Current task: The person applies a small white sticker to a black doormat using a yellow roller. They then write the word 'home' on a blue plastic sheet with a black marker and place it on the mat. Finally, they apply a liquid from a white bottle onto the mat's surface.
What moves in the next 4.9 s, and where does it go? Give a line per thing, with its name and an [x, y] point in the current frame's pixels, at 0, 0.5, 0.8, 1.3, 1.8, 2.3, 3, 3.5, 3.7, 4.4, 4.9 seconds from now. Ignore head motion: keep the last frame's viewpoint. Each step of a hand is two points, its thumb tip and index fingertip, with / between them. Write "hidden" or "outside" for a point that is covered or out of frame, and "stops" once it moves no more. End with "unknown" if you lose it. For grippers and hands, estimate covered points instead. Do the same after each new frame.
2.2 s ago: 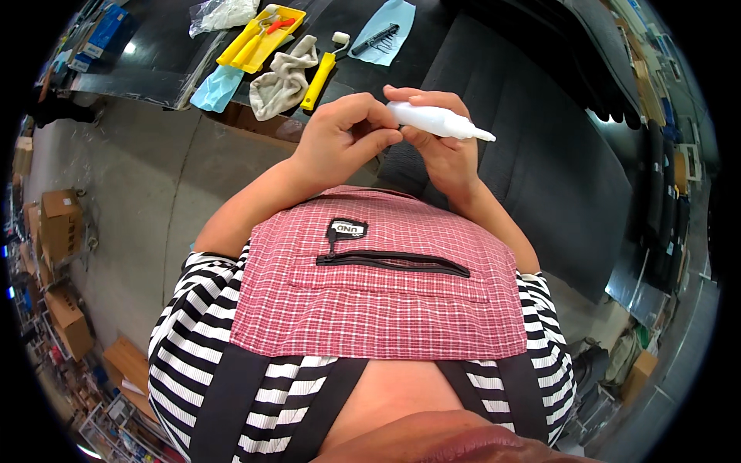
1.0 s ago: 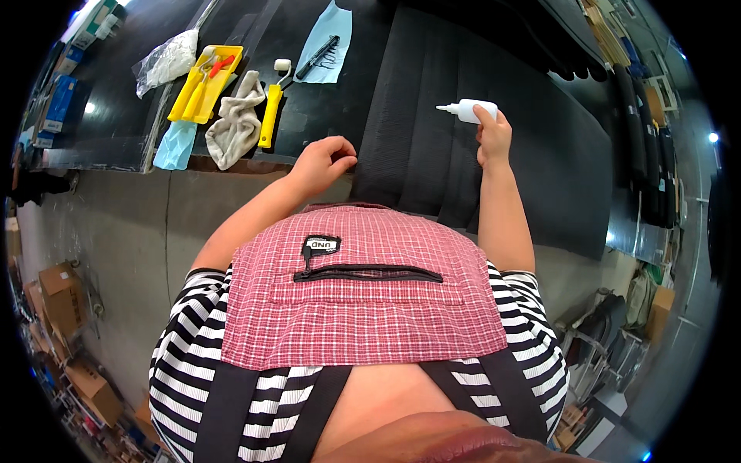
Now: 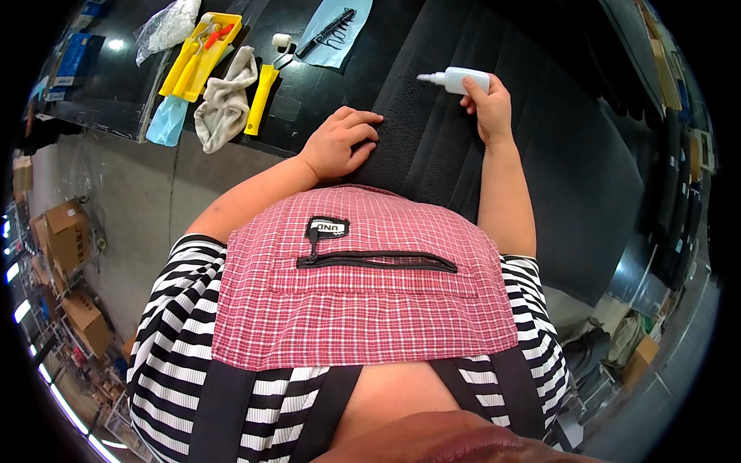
white squeeze bottle: [461, 81] [457, 86] [459, 86] [449, 87] [448, 92] [433, 86] [442, 84] [442, 82] [443, 82] [447, 83] [456, 84]
left hand: [371, 145]/[373, 139] [373, 147]/[376, 141] [373, 147]/[376, 141] [371, 147]/[374, 141] [370, 148]/[371, 142] [368, 147]/[370, 142] [361, 146]/[364, 140] [359, 147]/[361, 141] [360, 148]/[362, 142] [363, 150]/[364, 146] [372, 164]/[373, 151]
right hand: [461, 82]/[461, 82] [462, 82]/[464, 82] [461, 82]/[464, 81] [446, 86]/[459, 80] [444, 90]/[454, 83] [420, 85]/[433, 82] [426, 77]/[431, 82] [428, 73]/[429, 78] [430, 74]/[432, 78] [434, 76]/[435, 80] [443, 78]/[443, 82]

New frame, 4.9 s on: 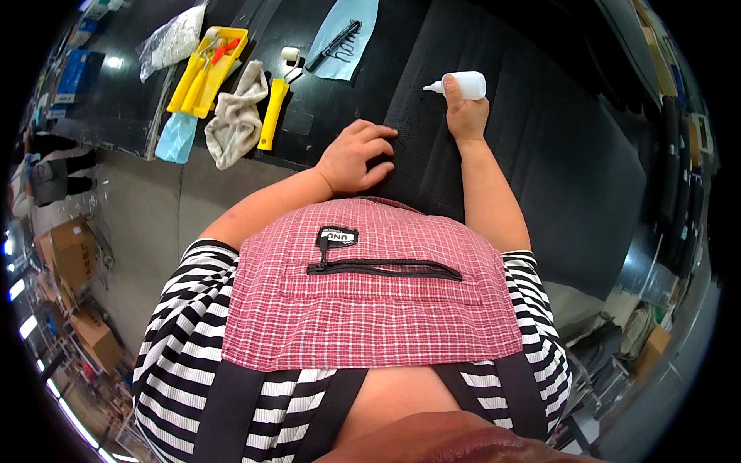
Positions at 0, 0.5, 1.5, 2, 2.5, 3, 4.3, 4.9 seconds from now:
white squeeze bottle: [460, 86] [479, 99] [469, 97] [469, 101] [470, 109] [483, 105] [478, 116] [476, 117]
left hand: [388, 166]/[388, 154] [399, 210]/[417, 184] [374, 214]/[396, 200] stops
right hand: [448, 80]/[448, 84] [470, 91]/[466, 93] [456, 90]/[459, 91] [456, 96]/[459, 98] [457, 102]/[458, 104] [475, 96]/[474, 99] [467, 109]/[466, 110] [463, 108]/[464, 110]

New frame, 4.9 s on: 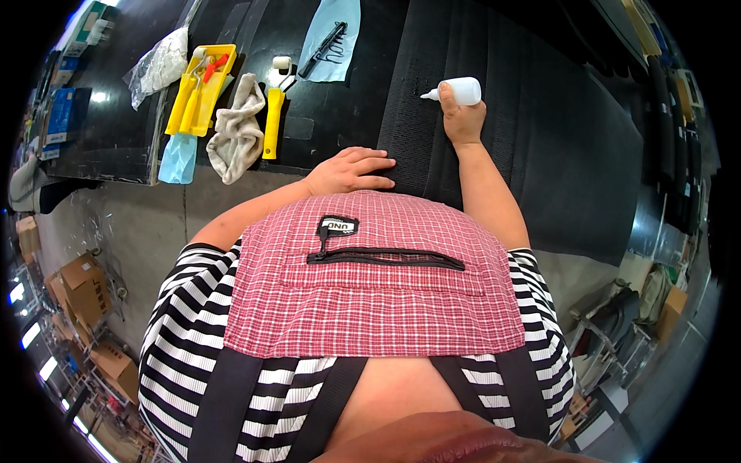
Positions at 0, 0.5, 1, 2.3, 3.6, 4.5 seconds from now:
white squeeze bottle: [456, 93] [458, 91] [461, 84] [456, 79] [494, 83] [499, 108]
right hand: [442, 86]/[444, 89] [446, 85]/[446, 88] [451, 76]/[448, 78] [444, 74]/[444, 78] [506, 74]/[485, 79] [504, 101]/[494, 110]

